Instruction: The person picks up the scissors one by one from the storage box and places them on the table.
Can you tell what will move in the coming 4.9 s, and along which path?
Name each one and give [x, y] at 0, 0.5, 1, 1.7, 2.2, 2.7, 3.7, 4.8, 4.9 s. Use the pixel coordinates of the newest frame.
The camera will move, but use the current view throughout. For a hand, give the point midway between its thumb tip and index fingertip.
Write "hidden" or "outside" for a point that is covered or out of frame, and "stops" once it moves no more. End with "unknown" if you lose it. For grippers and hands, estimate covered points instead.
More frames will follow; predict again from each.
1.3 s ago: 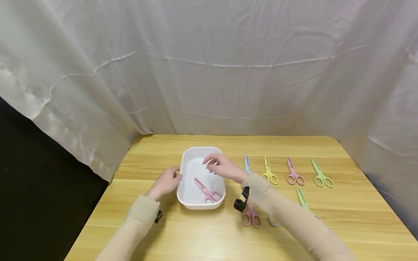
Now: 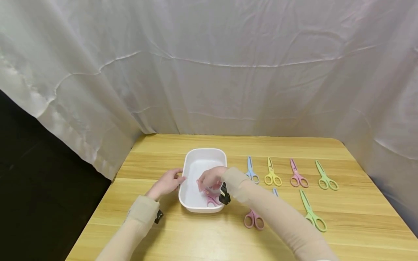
pink scissors: [210, 196] [211, 196] [209, 195] [204, 189] [203, 183] [203, 183] [203, 184] [208, 183] [208, 183]
right hand: [204, 192] [205, 196] [205, 194] [202, 186] [202, 176] [201, 185] [201, 185] [208, 182] [208, 181]

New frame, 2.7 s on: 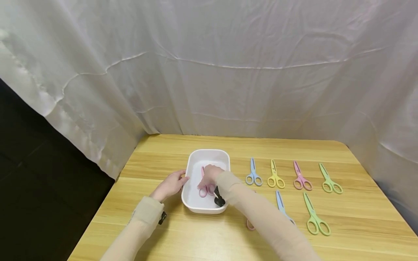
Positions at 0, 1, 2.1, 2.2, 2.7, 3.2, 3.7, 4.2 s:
pink scissors: [206, 184] [206, 185] [211, 184] [211, 184] [209, 174] [216, 167] [230, 166] [247, 168]
left hand: [190, 175] [191, 175] [190, 175] [190, 175] [191, 172] [190, 167] [195, 160] [212, 160]
right hand: [204, 186] [204, 186] [211, 183] [211, 182] [208, 173] [213, 166] [226, 164] [242, 164]

